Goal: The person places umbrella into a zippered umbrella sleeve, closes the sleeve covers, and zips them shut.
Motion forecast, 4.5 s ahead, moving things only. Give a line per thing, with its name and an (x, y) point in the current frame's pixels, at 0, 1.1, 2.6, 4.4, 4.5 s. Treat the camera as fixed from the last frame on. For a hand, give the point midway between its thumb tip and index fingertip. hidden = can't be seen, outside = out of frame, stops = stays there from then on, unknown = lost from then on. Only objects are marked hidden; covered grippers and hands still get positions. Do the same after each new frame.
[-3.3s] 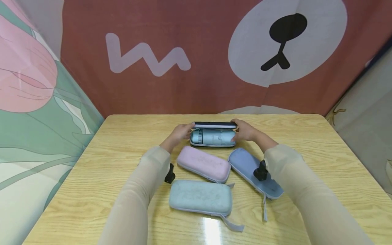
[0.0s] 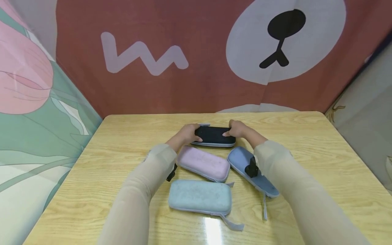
right hand: (227, 131) (214, 127) unknown

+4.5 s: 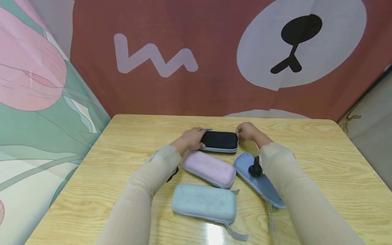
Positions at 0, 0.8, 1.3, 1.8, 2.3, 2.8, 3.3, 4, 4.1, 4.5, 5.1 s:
black zippered umbrella case: (217, 142) (215, 141) (214, 141) (214, 140) (212, 137) (212, 137) (210, 136) (211, 135) (212, 134) (214, 134) (215, 134)
right hand: (241, 136) (240, 136) (239, 136) (240, 137) (239, 141) (236, 144) (233, 145) (233, 138) (233, 136) stops

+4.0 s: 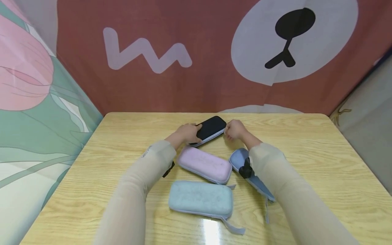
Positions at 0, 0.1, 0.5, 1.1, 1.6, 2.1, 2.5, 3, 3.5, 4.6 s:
left hand: (205, 133) (204, 134) (207, 137) (209, 138) (210, 138) (211, 137) (211, 135) (211, 140) (215, 135) (214, 138)
right hand: (228, 134) (229, 133) (229, 129) (230, 131) (227, 133) (225, 136) (223, 137) (223, 141) (224, 140) (228, 139)

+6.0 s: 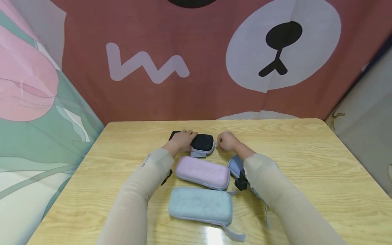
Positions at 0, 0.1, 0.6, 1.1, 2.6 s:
left hand: (198, 142) (198, 141) (199, 142) (199, 142) (204, 124)
right hand: (222, 146) (222, 147) (217, 154) (215, 155) (234, 116)

